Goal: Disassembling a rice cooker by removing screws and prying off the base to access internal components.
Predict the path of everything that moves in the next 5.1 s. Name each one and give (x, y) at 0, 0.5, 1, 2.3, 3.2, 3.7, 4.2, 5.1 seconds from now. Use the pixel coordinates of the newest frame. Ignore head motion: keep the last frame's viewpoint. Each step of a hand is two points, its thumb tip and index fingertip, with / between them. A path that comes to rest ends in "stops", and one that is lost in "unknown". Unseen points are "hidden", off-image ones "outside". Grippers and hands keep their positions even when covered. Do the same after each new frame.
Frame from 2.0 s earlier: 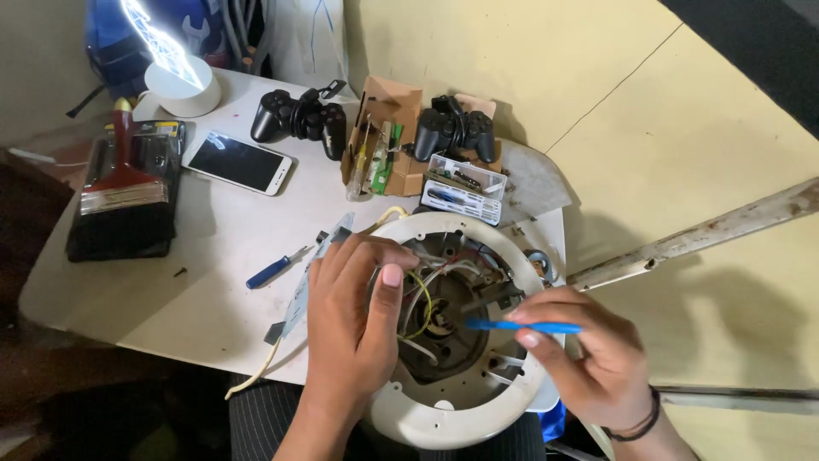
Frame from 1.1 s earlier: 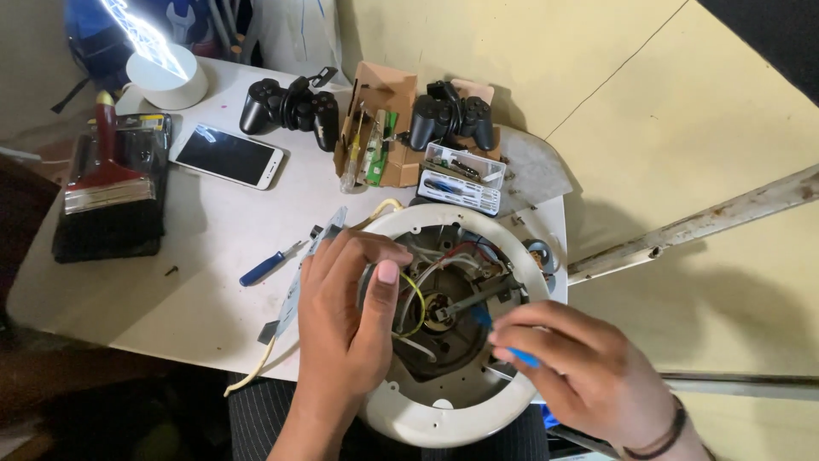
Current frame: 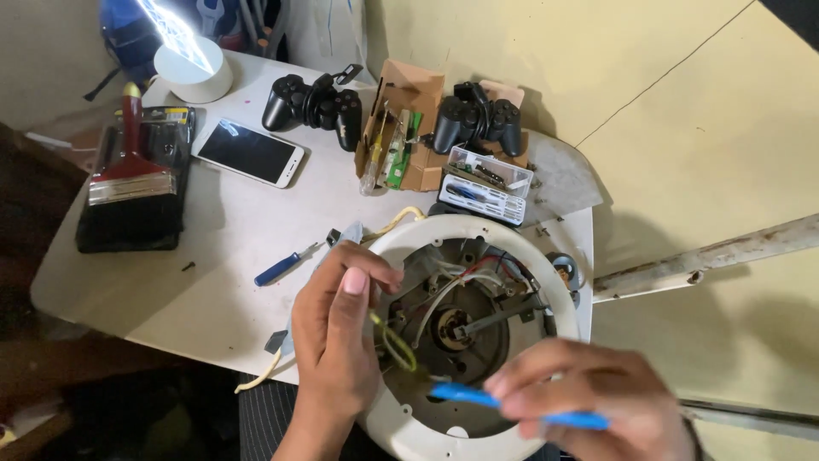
small blue-handled brush: (502, 403) (433, 394) (483, 389) (537, 378) (528, 348) (552, 342) (508, 415) (584, 304)
white rice cooker body: (463, 339) (472, 317) (472, 315) (471, 330) (466, 340) (465, 346) (463, 351) (464, 368)
left hand: (353, 273)/(399, 289) (351, 277)/(393, 288) (362, 276)/(397, 288) (374, 276)/(395, 294) (369, 275)/(390, 299) (370, 279)/(391, 299) stops
right hand: (518, 418)/(511, 405) (474, 452)/(454, 415) (482, 416)/(484, 412) (539, 377)/(531, 387) (530, 359)/(517, 355) (551, 360)/(540, 346) (521, 429)/(507, 415) (604, 322)/(587, 302)

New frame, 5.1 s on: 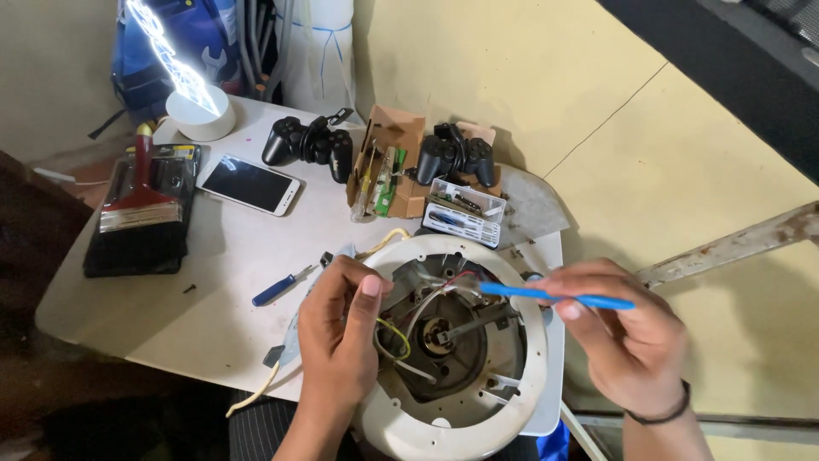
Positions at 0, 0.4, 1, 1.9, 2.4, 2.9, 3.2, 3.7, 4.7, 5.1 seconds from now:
small blue-handled brush: (540, 295) (485, 254) (521, 267) (428, 320) (428, 305) (422, 291) (428, 289) (429, 284) (471, 262) (499, 280)
white rice cooker body: (445, 348) (447, 355) (448, 353) (455, 363) stops
left hand: (371, 278)/(385, 297) (373, 279)/(387, 298) (372, 280)/(386, 298) (337, 283)/(392, 292) (327, 291)/(390, 292) (329, 290)/(391, 294) (333, 287)/(392, 293) (340, 286)/(392, 295) (347, 287)/(392, 300) (357, 285)/(394, 299)
right hand: (556, 308)/(543, 293) (490, 262)/(477, 257) (533, 272)/(519, 267) (419, 321)/(413, 316) (418, 310)/(407, 310) (424, 286)/(417, 288) (421, 293)/(416, 293) (434, 293)/(418, 294) (482, 258)/(466, 261) (506, 283)/(493, 278)

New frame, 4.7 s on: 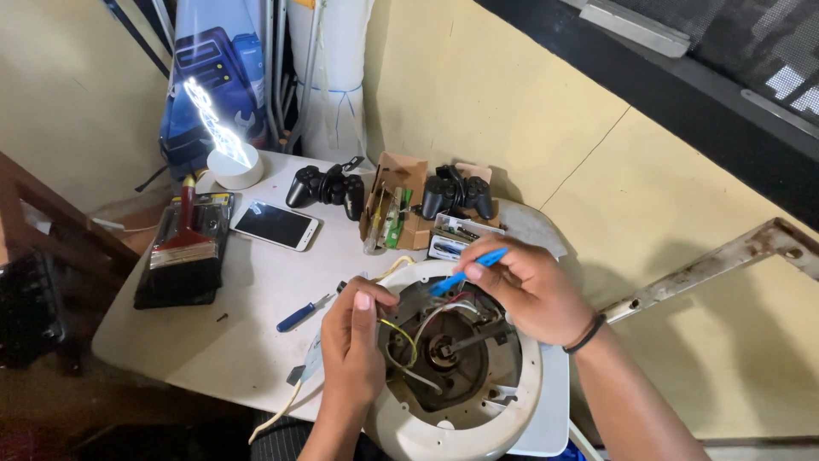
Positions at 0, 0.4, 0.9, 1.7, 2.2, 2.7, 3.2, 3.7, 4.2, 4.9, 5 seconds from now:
small blue-handled brush: (461, 275) (486, 290) (483, 282) (531, 291) (534, 357) (545, 360) (539, 402) (535, 403) (535, 401) (522, 392) (534, 382)
left hand: (359, 295)/(397, 309) (366, 294)/(398, 309) (375, 293)/(396, 309) (382, 293)/(395, 310) (386, 291)/(392, 312) (410, 290)/(411, 302) (456, 304)/(465, 310) (459, 297)/(462, 301) (455, 302)/(452, 287) (455, 305)/(452, 299) (454, 306)/(453, 299)
right hand: (469, 271)/(458, 276) (491, 291)/(481, 290) (481, 282)/(475, 283) (538, 291)/(526, 282) (537, 373)/(526, 363) (564, 354)/(547, 351) (575, 379)/(561, 382) (571, 376)/(557, 381) (573, 377)/(558, 382) (527, 398)/(510, 380) (531, 386)/(518, 369)

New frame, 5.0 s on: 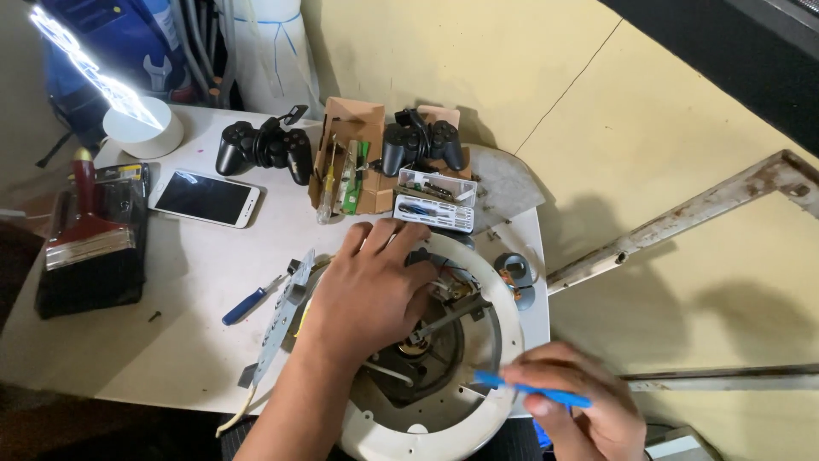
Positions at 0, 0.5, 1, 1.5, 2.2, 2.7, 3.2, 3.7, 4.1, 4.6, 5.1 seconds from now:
small blue-handled brush: (525, 388) (507, 394) (492, 393) (473, 425) (482, 416) (489, 423) (513, 421) (555, 321) (574, 321) (571, 324) (586, 323)
white rice cooker body: (416, 346) (416, 348) (416, 362) (415, 375) (422, 358) (428, 352) (427, 352) (416, 351) (420, 348) (424, 343) (431, 330)
left hand: (426, 290)/(424, 280) (419, 289)/(429, 249) (410, 268)/(416, 263) (394, 251)/(403, 236) (450, 289)/(429, 269) (457, 279)/(444, 278) (455, 276)/(445, 273) (450, 281)/(442, 283) (453, 281)/(441, 281) stops
right hand: (521, 394)/(505, 372) (500, 386)/(482, 359) (499, 408)/(479, 381) (467, 430)/(462, 400) (493, 410)/(475, 409) (496, 410)/(479, 412) (554, 417)/(525, 420) (539, 285)/(528, 292) (540, 301)/(576, 316) (541, 296)/(574, 316) (537, 310)/(576, 335)

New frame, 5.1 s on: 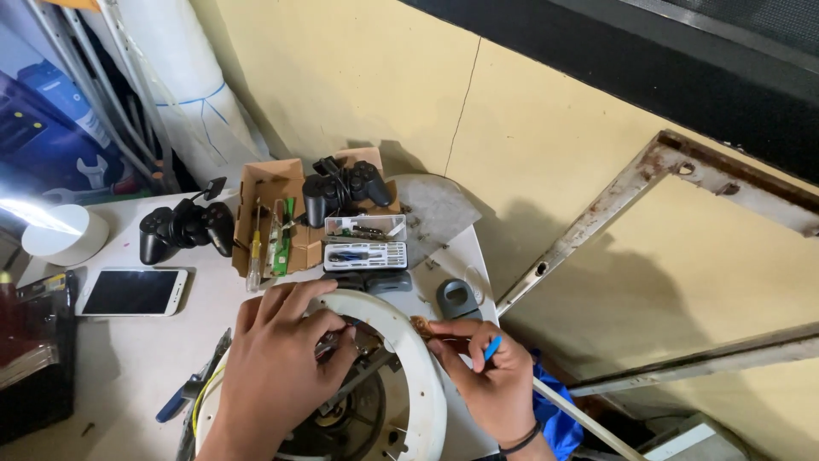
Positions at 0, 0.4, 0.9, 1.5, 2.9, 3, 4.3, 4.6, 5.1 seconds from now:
small blue-handled brush: (489, 351) (496, 377) (500, 337) (481, 324) (448, 344) (431, 362) (449, 344) (444, 381) (441, 413)
white rice cooker body: (325, 394) (343, 358) (351, 337) (332, 357) (256, 432) (259, 433) (272, 440) (280, 435) (281, 437)
small wired circuit board: (422, 329) (427, 327) (425, 323) (417, 315) (310, 388) (313, 398) (392, 335) (375, 362) (373, 382)
left hand: (349, 333)/(333, 333) (350, 331)/(345, 330) (353, 341)/(353, 335) (349, 325)/(344, 324) (284, 389)/(268, 381) (287, 391)/(271, 382) (263, 333)/(258, 331) (270, 330)/(267, 323) (294, 371)/(293, 365)
right hand: (440, 346)/(478, 367) (442, 351)/(477, 381) (441, 339)/(482, 351) (437, 325)/(478, 338) (409, 346)/(440, 365) (387, 362)/(431, 381) (414, 333)/(463, 340) (391, 372)/(441, 408) (380, 400)/(427, 442)

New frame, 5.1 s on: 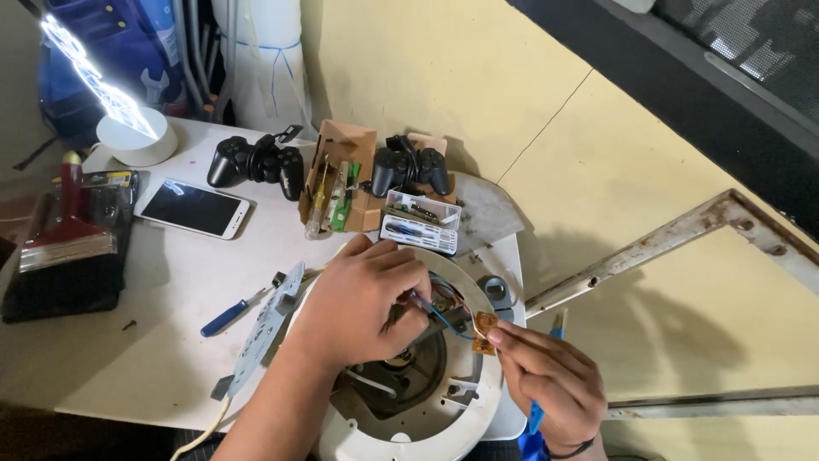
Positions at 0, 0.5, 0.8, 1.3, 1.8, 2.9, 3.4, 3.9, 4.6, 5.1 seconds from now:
small blue-handled brush: (546, 371) (548, 371) (544, 375) (535, 351) (532, 360) (521, 371) (561, 340) (530, 330) (534, 319) (535, 317)
white rice cooker body: (397, 361) (399, 360) (397, 361) (400, 360) (398, 361) (403, 363) (424, 343) (433, 321) (434, 306) (436, 306)
small wired circuit board: (485, 333) (488, 331) (485, 330) (470, 321) (464, 327) (466, 327) (477, 327) (468, 332) (455, 340) (456, 342)
left hand: (418, 307)/(415, 302) (457, 351)/(469, 292) (461, 339)/(450, 324) (462, 329)/(461, 305) (446, 315)/(458, 303) (452, 336)/(468, 310) (457, 320)/(464, 312) (452, 328)/(454, 321) (459, 342)/(460, 330) (468, 340)/(452, 334)
right hand: (485, 351)/(527, 394) (489, 353)/(517, 383) (488, 348)/(521, 384) (482, 328)/(526, 360) (473, 346)/(519, 374) (458, 357)/(518, 381) (529, 326)/(556, 342) (503, 311)/(536, 325) (500, 308)/(534, 321) (503, 302)/(537, 317)

